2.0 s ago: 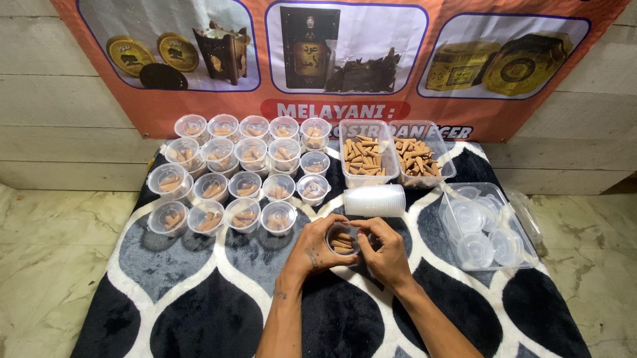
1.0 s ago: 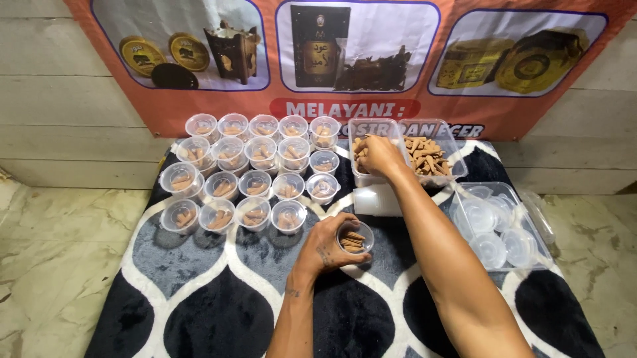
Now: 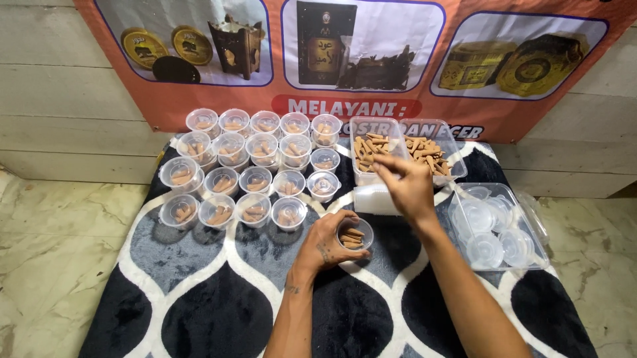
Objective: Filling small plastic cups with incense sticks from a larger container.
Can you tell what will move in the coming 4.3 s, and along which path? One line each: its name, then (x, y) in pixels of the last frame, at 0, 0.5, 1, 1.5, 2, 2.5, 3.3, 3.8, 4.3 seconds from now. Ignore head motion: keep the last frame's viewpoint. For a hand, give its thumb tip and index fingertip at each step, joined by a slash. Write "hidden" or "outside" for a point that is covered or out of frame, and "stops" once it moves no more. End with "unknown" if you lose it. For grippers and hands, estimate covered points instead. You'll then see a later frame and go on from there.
brown incense cone: (372, 161) (354, 227) (355, 232) hidden hidden hidden hidden hidden hidden
right hand: (374, 167)/(366, 156) (362, 231)/(359, 221) (367, 234)/(357, 225) (369, 236)/(358, 227) (371, 235)/(360, 225) (371, 232)/(361, 223) (495, 240)/(496, 224) (485, 258)/(501, 244) (484, 264)/(499, 243)

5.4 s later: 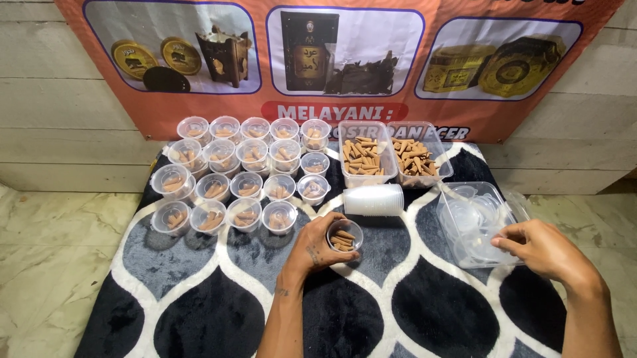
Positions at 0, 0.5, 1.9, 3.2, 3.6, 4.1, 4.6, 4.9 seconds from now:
clear round plastic lid: (490, 246) (500, 229) (488, 229) (477, 234) (478, 235) (478, 234) (480, 228) (491, 226)
right hand: (492, 242)/(496, 257) (511, 216)/(501, 213) (489, 230)/(490, 230) (477, 239)/(480, 234) (480, 231)/(474, 224) (473, 235)/(479, 226) (477, 243)/(468, 213) (477, 230)/(474, 226)

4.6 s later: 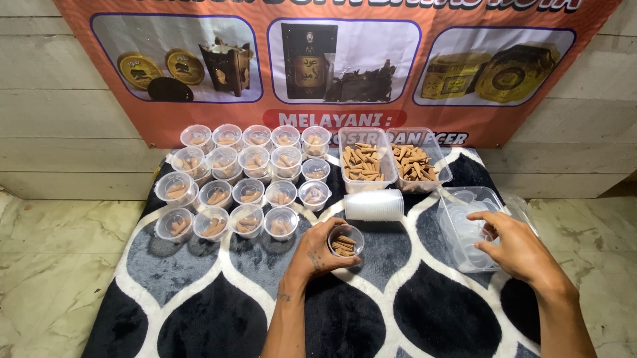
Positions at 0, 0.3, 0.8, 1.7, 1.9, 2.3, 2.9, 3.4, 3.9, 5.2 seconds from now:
clear round plastic lid: (480, 233) (490, 230) (486, 202) (351, 236) (349, 239) (347, 239) (347, 238) (345, 231) (345, 231) (341, 238)
left hand: (359, 261)/(349, 228) (358, 262)/(349, 229) (359, 261)/(349, 228) (355, 264)/(345, 224) (355, 267)/(348, 223) (354, 265)/(351, 222) (356, 263)/(349, 225) (352, 253)/(345, 214) (351, 254)/(346, 215) (344, 214)/(347, 235)
right hand: (477, 247)/(468, 218) (477, 234)/(473, 230) (497, 195)/(491, 188) (350, 227)/(348, 221) (351, 229)/(345, 225) (349, 228)/(343, 222) (338, 236)/(340, 221) (338, 236)/(346, 205) (339, 235)/(347, 205) (348, 230)/(341, 213)

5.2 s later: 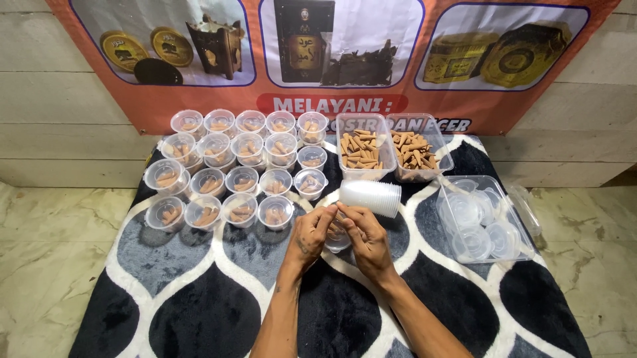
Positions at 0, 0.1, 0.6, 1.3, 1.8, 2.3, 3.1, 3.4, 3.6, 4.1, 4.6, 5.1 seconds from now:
clear plastic cup with incense cones: (337, 233) (337, 232) (337, 232) (337, 229) (335, 228) (334, 229) (334, 229) (334, 228) (335, 229) (339, 229) (344, 228) (351, 225)
clear round plastic lid: (337, 229) (337, 228) (337, 228) (337, 226) (335, 225) (334, 225) (334, 226) (334, 225) (335, 226) (339, 226) (344, 225) (351, 222)
left hand: (341, 205)/(344, 226) (340, 204)/(343, 224) (340, 204)/(339, 228) (336, 202)/(337, 227) (333, 199)/(337, 223) (330, 201)/(339, 220) (328, 200)/(336, 221) (330, 199)/(338, 220) (335, 199)/(341, 221) (344, 203)/(343, 224) (348, 213)/(344, 206) (358, 246)/(354, 213)
right hand: (345, 221)/(338, 203) (344, 221)/(338, 202) (345, 215)/(334, 201) (347, 212)/(335, 193) (348, 220)/(335, 200) (338, 227)/(331, 203) (324, 232)/(326, 200) (323, 237)/(326, 197) (330, 227)/(326, 201) (348, 214)/(331, 197) (358, 210)/(338, 210) (364, 204)/(347, 214)

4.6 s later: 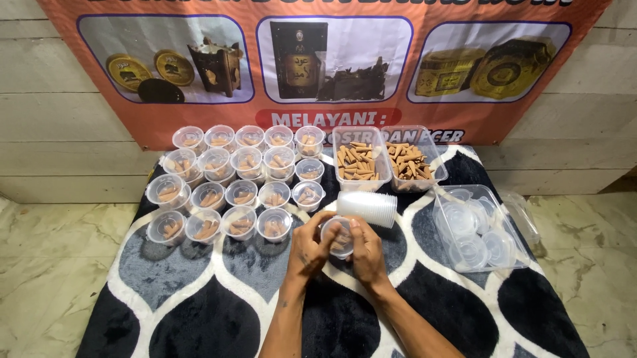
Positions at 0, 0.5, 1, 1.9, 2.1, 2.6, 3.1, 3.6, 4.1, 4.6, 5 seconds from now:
clear plastic cup with incense cones: (339, 239) (346, 236) (279, 197) (201, 189) stops
clear round plastic lid: (339, 236) (346, 233) (279, 193) (200, 185) stops
left hand: (343, 224)/(339, 217) (353, 256)/(349, 224) (297, 213)/(284, 192) (213, 201)/(202, 183) (212, 203)/(201, 184) (219, 209)/(205, 188) (201, 206)/(187, 195) (200, 208)/(169, 187) (282, 222)/(277, 207) (354, 232)/(331, 202) (360, 236)/(339, 203)
right hand: (353, 221)/(333, 222) (359, 215)/(343, 225) (363, 216)/(348, 225) (366, 217)/(345, 226) (365, 218)/(345, 225) (364, 217)/(345, 226) (361, 216)/(343, 225) (360, 218)/(343, 227) (367, 217)/(348, 228) (399, 209)/(406, 209) (396, 212)/(388, 209)

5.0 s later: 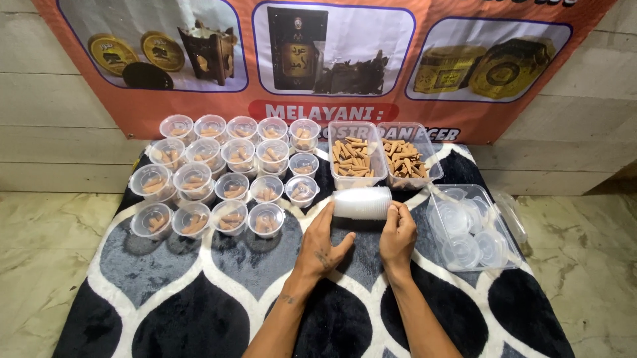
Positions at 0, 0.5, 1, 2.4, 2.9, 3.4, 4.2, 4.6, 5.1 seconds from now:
empty clear plastic cup: hidden hidden hidden (381, 203) (389, 203) (392, 204) (397, 203) (374, 210) (344, 221)
left hand: (356, 234)/(335, 200) (353, 231)/(335, 199) (351, 233)/(333, 200) (352, 234)/(333, 200) (351, 234)/(332, 200) (351, 235)/(332, 200) (343, 232)/(327, 203) (330, 222)/(328, 234) (316, 211)/(329, 234)
right hand: (393, 211)/(385, 207) (393, 210)/(383, 203) (391, 210)/(382, 205) (390, 206)/(386, 200) (388, 205)/(388, 203) (388, 205)/(388, 207) (409, 212)/(399, 207) (383, 225)/(376, 226) (365, 230)/(353, 234)

